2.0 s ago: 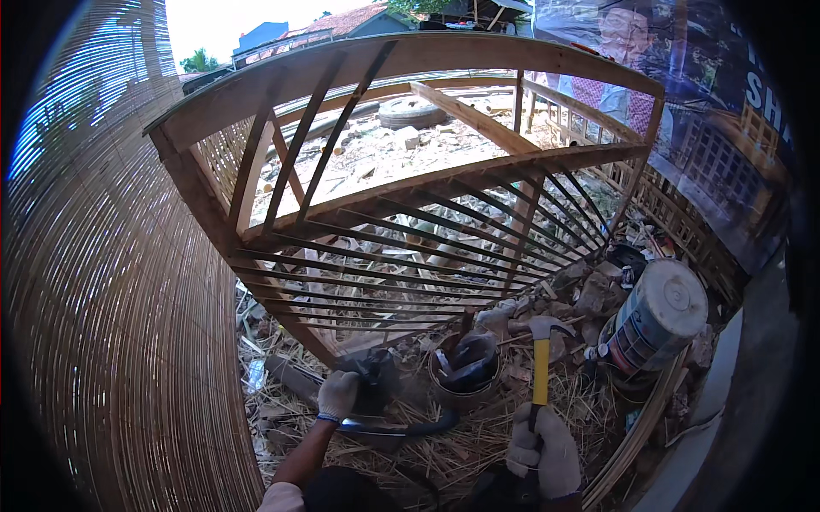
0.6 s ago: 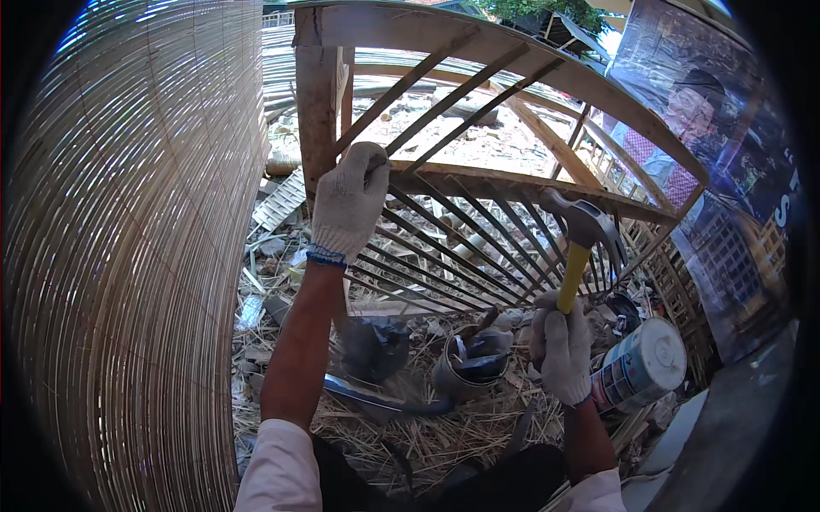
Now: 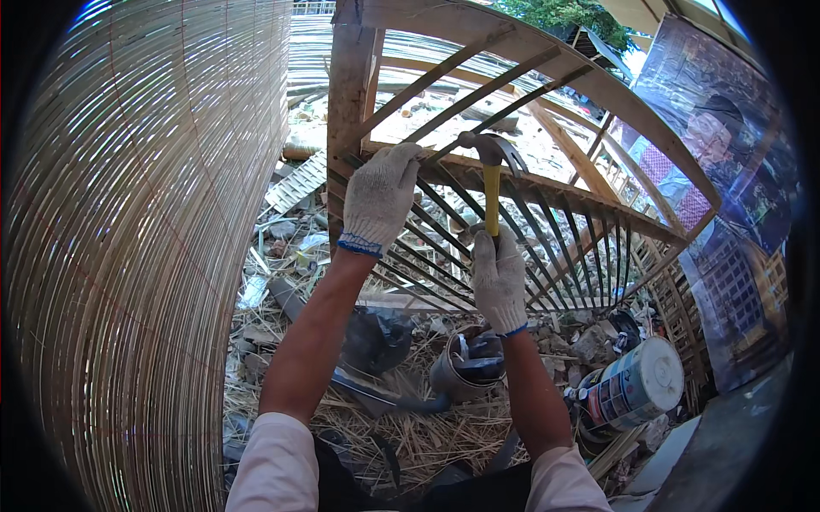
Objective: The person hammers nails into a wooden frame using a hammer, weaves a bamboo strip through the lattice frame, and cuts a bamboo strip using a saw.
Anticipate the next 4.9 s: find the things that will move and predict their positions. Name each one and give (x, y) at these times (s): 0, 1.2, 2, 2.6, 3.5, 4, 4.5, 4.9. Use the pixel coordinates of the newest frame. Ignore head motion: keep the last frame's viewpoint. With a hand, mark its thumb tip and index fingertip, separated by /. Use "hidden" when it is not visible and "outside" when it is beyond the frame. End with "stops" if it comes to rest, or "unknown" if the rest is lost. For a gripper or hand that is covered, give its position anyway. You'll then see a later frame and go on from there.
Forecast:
claw hammer with yellow and black handle: (492, 205) (486, 217) (478, 220) (477, 222) (509, 211) (511, 232) (500, 226) (486, 227)
left hand: (415, 161)/(417, 150) (420, 168)/(414, 167) stops
right hand: (479, 233)/(476, 233) (476, 243)/(481, 234) (471, 241)/(476, 241) (473, 241)/(478, 241) (490, 234)/(496, 240) (491, 242)/(492, 242) (481, 238)/(485, 239) (469, 239)/(475, 235)

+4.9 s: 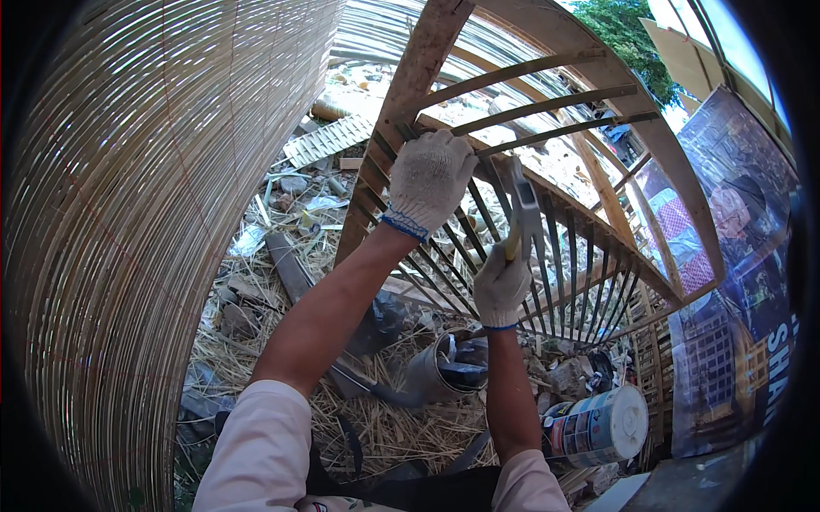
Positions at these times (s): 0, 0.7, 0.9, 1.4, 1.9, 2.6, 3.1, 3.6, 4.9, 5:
claw hammer with yellow and black handle: (515, 236) (504, 227) (514, 236) (548, 229) (513, 228) (509, 233) (508, 235) (511, 229) (543, 233) (539, 231)
right hand: (495, 243)/(502, 241) (494, 242)/(503, 244) (500, 244)/(506, 247) (526, 245)/(523, 252) (497, 242)/(500, 251) (489, 241)/(495, 246) (496, 243)/(502, 243) (499, 237)/(505, 242) (526, 248)/(520, 255) (522, 248)/(518, 254)

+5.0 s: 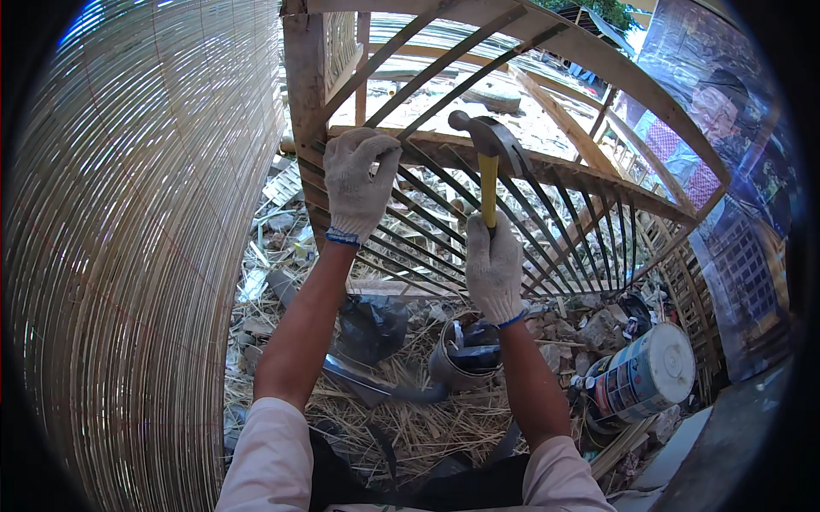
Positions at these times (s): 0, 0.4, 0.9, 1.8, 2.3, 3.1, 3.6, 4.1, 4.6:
claw hammer with yellow and black handle: (488, 195) (476, 200) (447, 206) (463, 204) (468, 217) (457, 212) (473, 197) (525, 290) (447, 203)
left hand: (392, 150)/(391, 140) (389, 148)/(387, 138) (392, 147)/(392, 140) (398, 148)/(397, 137) (387, 155)/(397, 135) (385, 157)/(396, 134) (375, 149)/(381, 127) (371, 148)/(373, 127) (366, 141)/(368, 122)
right hand: (473, 217)/(477, 224) (463, 222)/(470, 231) (443, 222)/(456, 223) (455, 221)/(465, 226) (454, 225)/(462, 229) (450, 223)/(458, 226) (457, 219)/(463, 225) (456, 240)/(463, 242) (446, 226)/(461, 230)

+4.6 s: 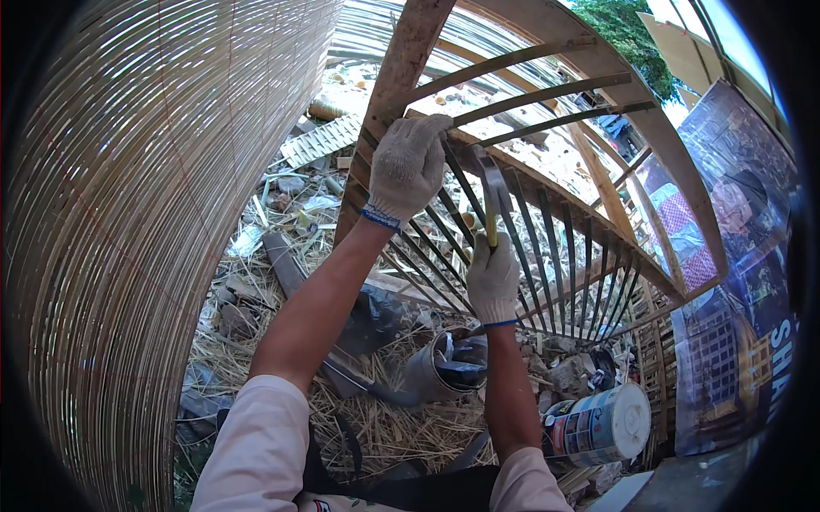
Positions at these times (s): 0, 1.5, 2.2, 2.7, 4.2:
claw hammer with yellow and black handle: (492, 223) (497, 289) (490, 277) (498, 221) (504, 224)
left hand: (439, 138)/(450, 120) (398, 109)/(369, 119) stops
right hand: (486, 244)/(496, 252) (478, 260)/(486, 263) (476, 260)/(487, 264) (491, 239)/(501, 250) (500, 233)/(507, 239)

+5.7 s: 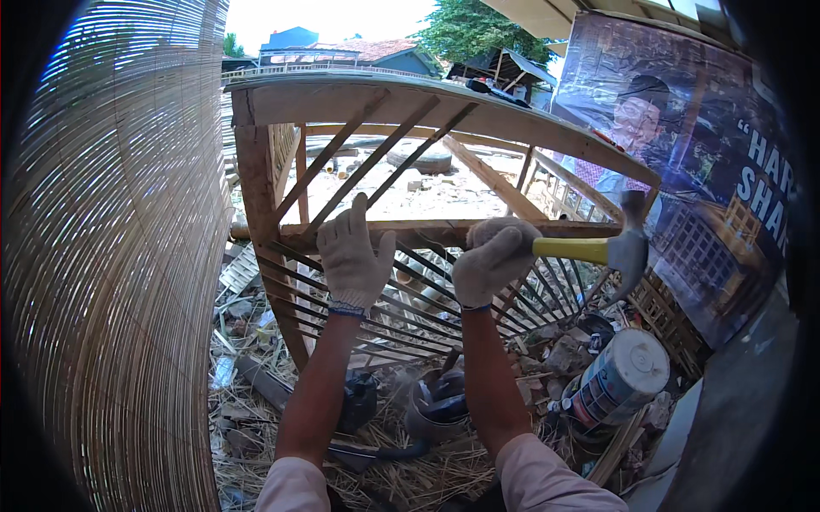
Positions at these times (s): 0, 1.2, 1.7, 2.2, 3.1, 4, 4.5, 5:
claw hammer with yellow and black handle: (564, 248) (532, 185) (490, 180) (615, 203) (635, 239) (581, 317) (514, 390) (505, 403)
left hand: (389, 233)/(359, 193) (387, 236)/(358, 197) (386, 237)/(360, 198) (391, 229)/(359, 188) (320, 198)/(336, 190) (412, 391)/(394, 388) (348, 380)/(329, 385) (357, 399)/(359, 395)
right hand: (486, 209)/(484, 214) (486, 203)/(480, 214) (471, 208)/(474, 218) (547, 226)/(532, 251) (574, 246)/(558, 260) (581, 301)/(569, 312) (507, 389)/(513, 407) (521, 383)/(524, 388)

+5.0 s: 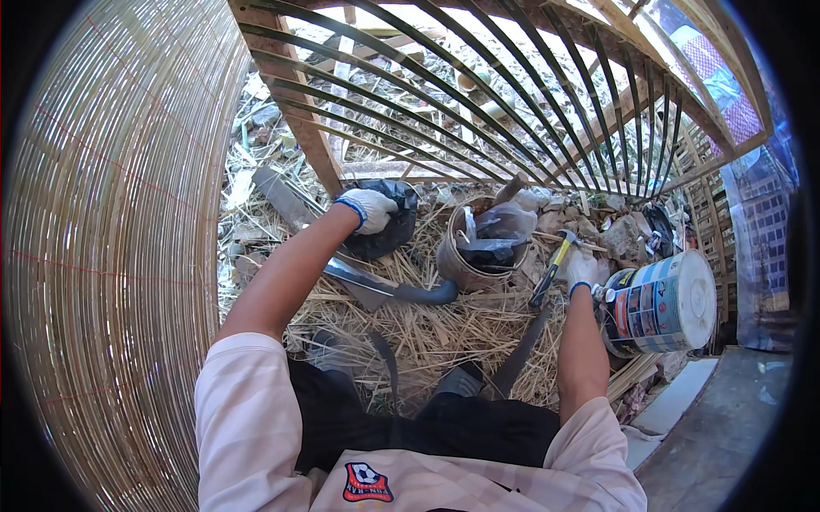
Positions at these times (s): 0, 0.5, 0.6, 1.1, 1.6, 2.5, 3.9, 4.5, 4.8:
machete with curved dark handle: (384, 288) (384, 288) (384, 288) (368, 281) (382, 280) (370, 276) (385, 277) stops
thin bamboo strip: hidden hidden hidden hidden hidden hidden (366, 238) (372, 227) (425, 215)
left hand: (385, 218)/(389, 214) (379, 195)/(365, 195) (376, 196)/(362, 197) (344, 199)/(329, 200) (354, 273)/(334, 283) (341, 311)/(339, 303) (381, 272)/(366, 267) (359, 261)/(338, 258) (376, 269)/(364, 262)
right hand: (573, 248)/(574, 255) (578, 138)/(566, 143) (559, 135)/(545, 140) (401, 289)/(412, 280) (415, 300)/(422, 287) (404, 296)/(415, 287) (377, 249)/(377, 267) (391, 240)/(399, 243) (516, 266)/(501, 265)

